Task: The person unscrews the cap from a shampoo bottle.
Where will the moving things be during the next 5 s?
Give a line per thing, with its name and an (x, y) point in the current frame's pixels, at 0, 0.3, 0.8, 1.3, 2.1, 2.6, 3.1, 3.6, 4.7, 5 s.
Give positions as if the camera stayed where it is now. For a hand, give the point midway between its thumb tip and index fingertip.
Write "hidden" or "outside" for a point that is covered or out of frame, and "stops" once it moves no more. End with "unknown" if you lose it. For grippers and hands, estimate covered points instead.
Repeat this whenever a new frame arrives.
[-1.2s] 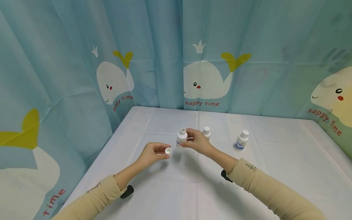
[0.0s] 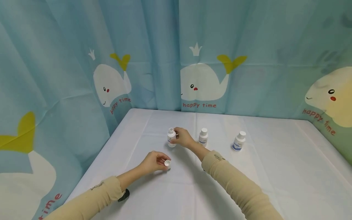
left hand: (169, 166) (168, 166) (168, 167) (167, 167) (168, 168) (167, 168) (167, 167) (168, 165) (176, 154) (180, 150)
right hand: (170, 138) (172, 136) (171, 137) (171, 137) (172, 139) (175, 139) (177, 142) (182, 145) (195, 153) (199, 155)

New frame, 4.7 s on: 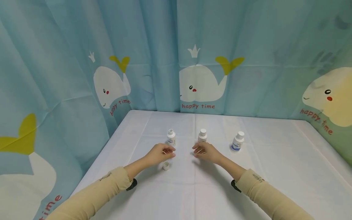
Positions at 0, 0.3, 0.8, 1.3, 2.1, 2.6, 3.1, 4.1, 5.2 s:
left hand: (175, 154) (179, 151) (185, 146) (190, 138) (200, 129) (203, 127) (205, 130) (205, 132) (206, 127)
right hand: (194, 153) (199, 155) (209, 154) (212, 153) (210, 144) (207, 138) (204, 139) (201, 140) (204, 138)

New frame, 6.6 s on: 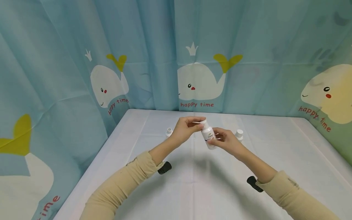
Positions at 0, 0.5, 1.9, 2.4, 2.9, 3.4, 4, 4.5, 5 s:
white bottle with screw cap: (208, 134) (210, 138) (211, 136) (211, 138) (210, 138) (211, 137) (211, 142) (210, 141) (210, 139)
left hand: (205, 123) (205, 128) (209, 123) (207, 128) (206, 128) (206, 122) (208, 129) (206, 130) (204, 131)

